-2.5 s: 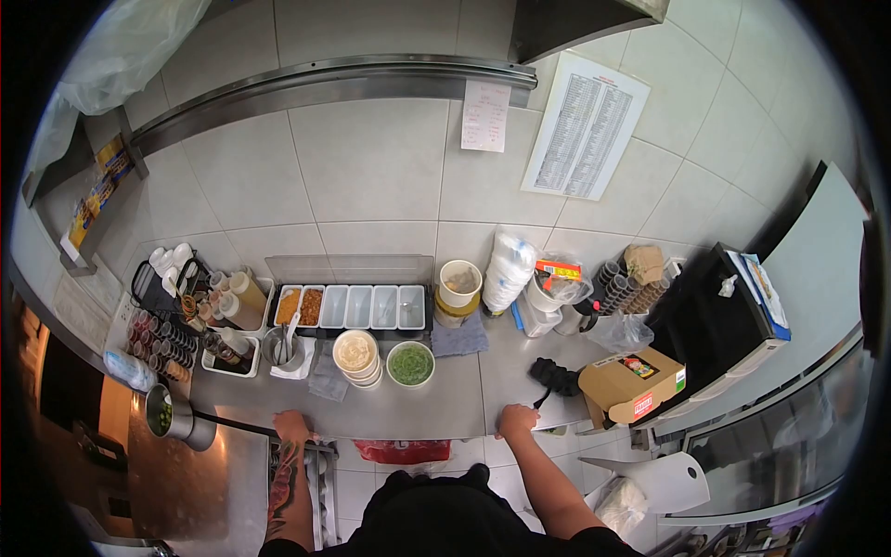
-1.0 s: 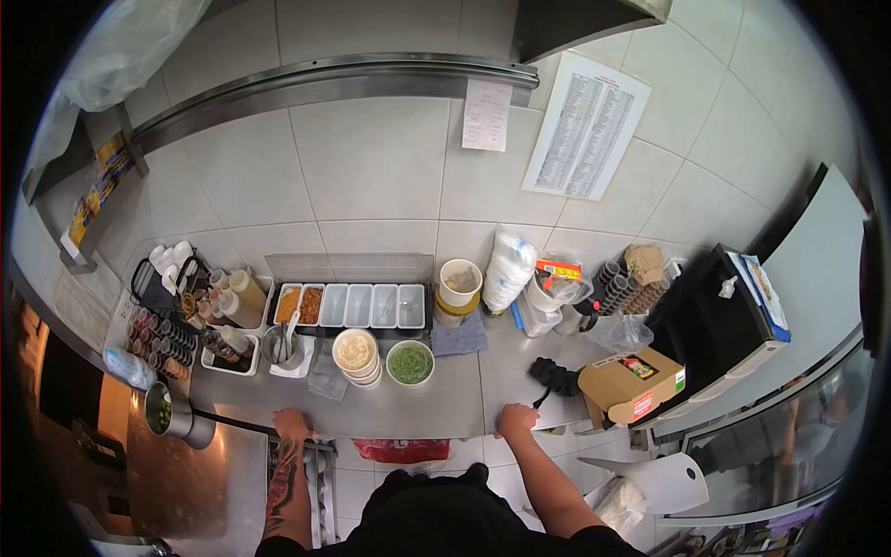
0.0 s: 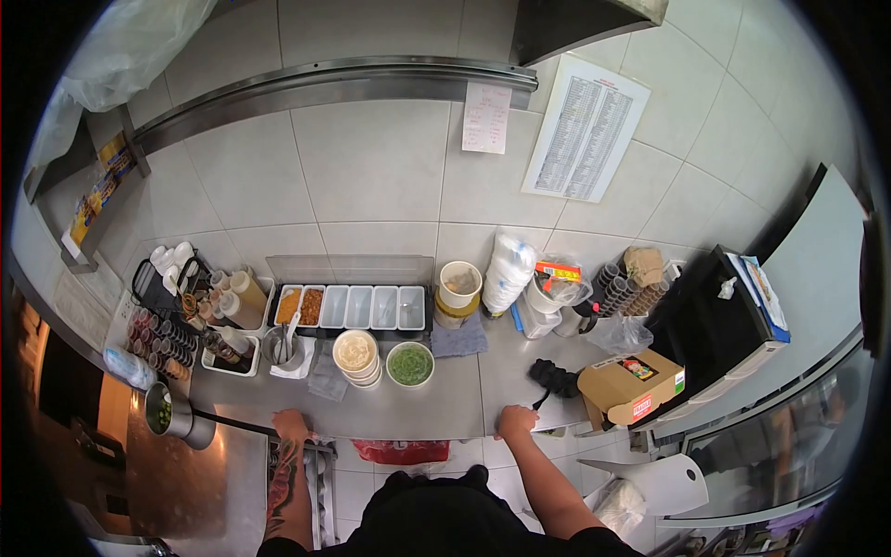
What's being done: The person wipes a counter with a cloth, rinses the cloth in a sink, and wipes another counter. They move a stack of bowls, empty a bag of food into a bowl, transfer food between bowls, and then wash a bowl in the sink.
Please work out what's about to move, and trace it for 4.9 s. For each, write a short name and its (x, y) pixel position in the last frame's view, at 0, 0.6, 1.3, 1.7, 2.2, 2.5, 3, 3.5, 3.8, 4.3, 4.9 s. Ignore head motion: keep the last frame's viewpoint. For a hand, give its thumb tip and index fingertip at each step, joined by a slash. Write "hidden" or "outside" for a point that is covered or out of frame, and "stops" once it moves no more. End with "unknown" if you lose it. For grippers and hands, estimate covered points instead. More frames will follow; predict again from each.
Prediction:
left hand: (312, 435)/(293, 420) (312, 436)/(294, 419) (313, 436)/(296, 420) (312, 436)/(295, 420) (312, 435)/(294, 419) (312, 434)/(296, 419) (314, 438)/(293, 417) (368, 547)/(358, 543) (357, 546)/(347, 543) (397, 550)/(388, 541) (383, 549)/(372, 535)
right hand: (499, 433)/(513, 415) (498, 434)/(512, 415) (499, 433)/(514, 414) (499, 433)/(512, 415) (499, 434)/(513, 415) (500, 434)/(513, 415) (510, 440)/(525, 424) outside outside outside outside

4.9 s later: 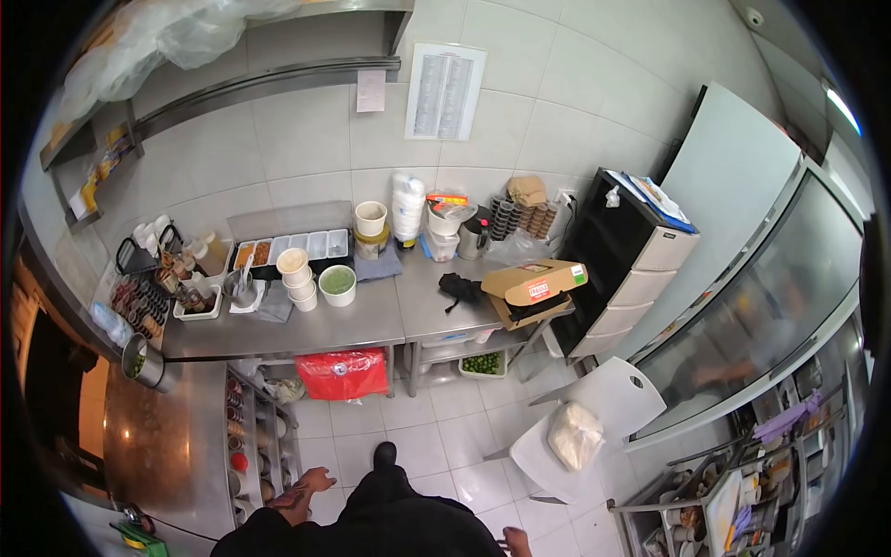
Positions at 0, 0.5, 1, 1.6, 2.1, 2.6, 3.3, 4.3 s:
left hand: (337, 478)/(326, 468) (338, 450)/(333, 437) (343, 426)/(341, 422) (353, 457)/(351, 450) (378, 528)/(367, 521) (558, 546)/(561, 541) outside unknown
right hand: (504, 528)/(503, 526) (493, 515)/(495, 516) (471, 541)/(471, 540) outside outside outside unknown

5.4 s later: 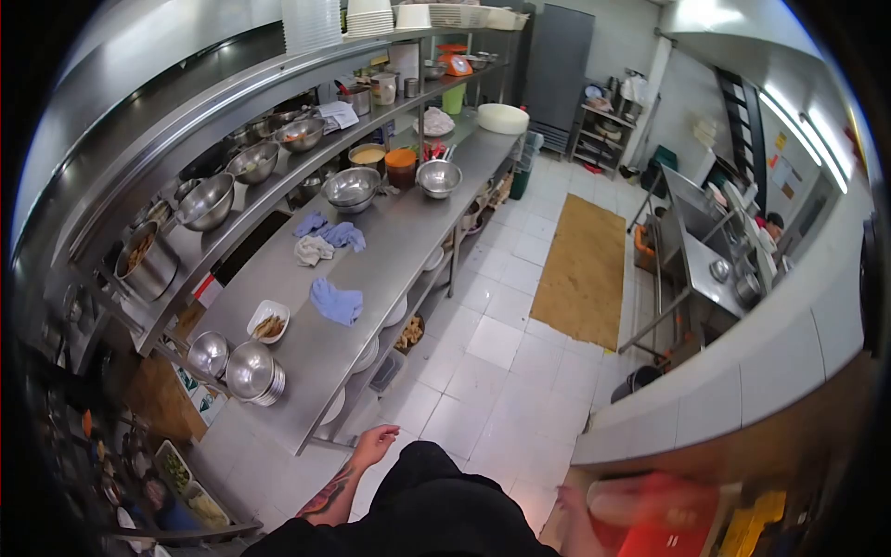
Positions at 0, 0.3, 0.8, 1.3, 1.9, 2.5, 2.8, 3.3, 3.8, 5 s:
left hand: (391, 430)/(395, 423) (355, 325)/(355, 313) (353, 295)/(347, 292) (467, 321)/(447, 320) (520, 392)/(504, 405) (407, 430)/(391, 417) (359, 489)/(342, 475) (465, 519)/(459, 516) outside outside
right hand: (557, 487)/(554, 485) (585, 374)/(583, 367) (559, 375)/(556, 378) (559, 218)/(558, 222) (539, 280)/(534, 285) (506, 301)/(496, 300) (403, 319)/(393, 322) (252, 461)/(248, 472) (194, 532)/(191, 538) (49, 419)/(51, 417)

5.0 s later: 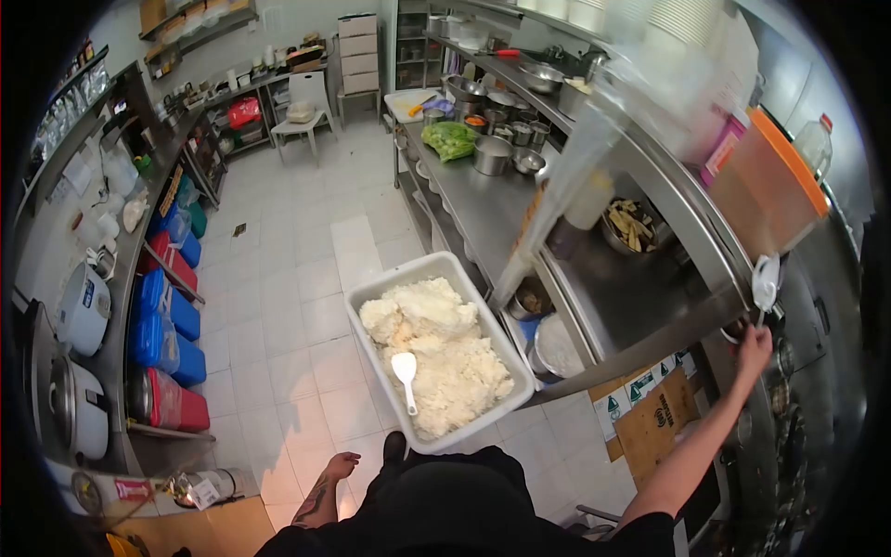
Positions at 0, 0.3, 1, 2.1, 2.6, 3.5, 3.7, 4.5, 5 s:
steel pot of mushrooms: (735, 331) (695, 434) (372, 303) (377, 145) (416, 111) (443, 106) (432, 105) (411, 118) (331, 212)
left hand: (349, 460)/(358, 453) (307, 444)/(313, 438) (290, 283)/(301, 284) (370, 136)/(379, 145) (415, 99)/(421, 111) (434, 94)/(439, 105) (423, 92)/(430, 104) (412, 105)/(421, 117) (354, 195)/(349, 218)
right hand: (750, 322)/(751, 335) (715, 458)/(714, 471) (402, 321)/(407, 321) (356, 140)/(366, 144) (408, 111)/(408, 116) (496, 98)/(497, 102) (489, 104)/(494, 105) (428, 120)/(424, 124) (312, 182)/(318, 184)

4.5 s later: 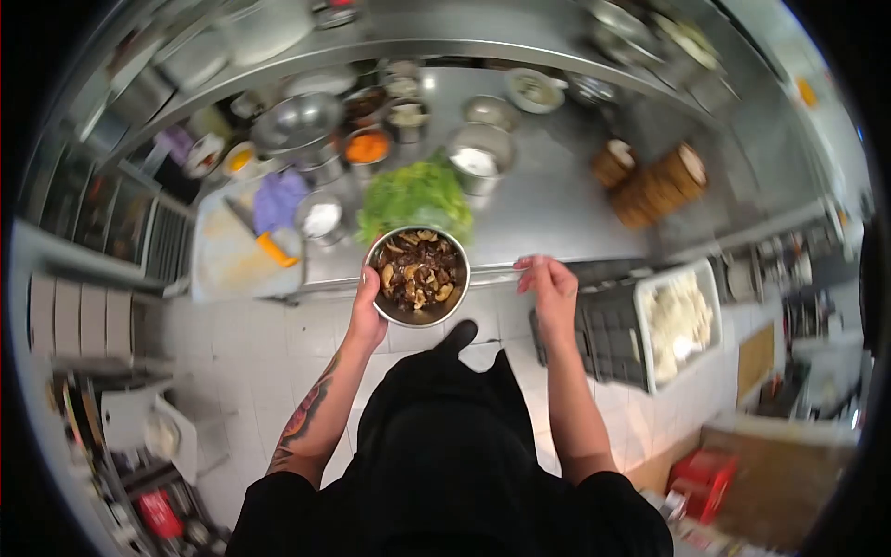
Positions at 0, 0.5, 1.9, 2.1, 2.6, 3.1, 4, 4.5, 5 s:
steel pot of mushrooms: (415, 276) (634, 421) (776, 369) (782, 346) (784, 316) (782, 292) (780, 274) (793, 272) (790, 280)
steel mixing bowl: hidden hidden (774, 245) (774, 245) (774, 245) (780, 247) (773, 285) (789, 288) hidden
left hand: (364, 264)/(391, 250) (635, 395)/(637, 398) (779, 341)/(773, 344) (779, 274)/(776, 271) (765, 228)/(765, 223) (780, 245)/(781, 241) (774, 290)/(772, 290) (793, 268)/(787, 267) (793, 278)/(785, 274)
right hand: (538, 254)/(521, 262) (682, 442)/(681, 434) (779, 380)/(778, 383) (785, 355)/(785, 357) (787, 324)/(788, 327) (785, 297)/(786, 298) (782, 277)/(783, 278) (797, 274)/(797, 273) (791, 281)/(786, 278)

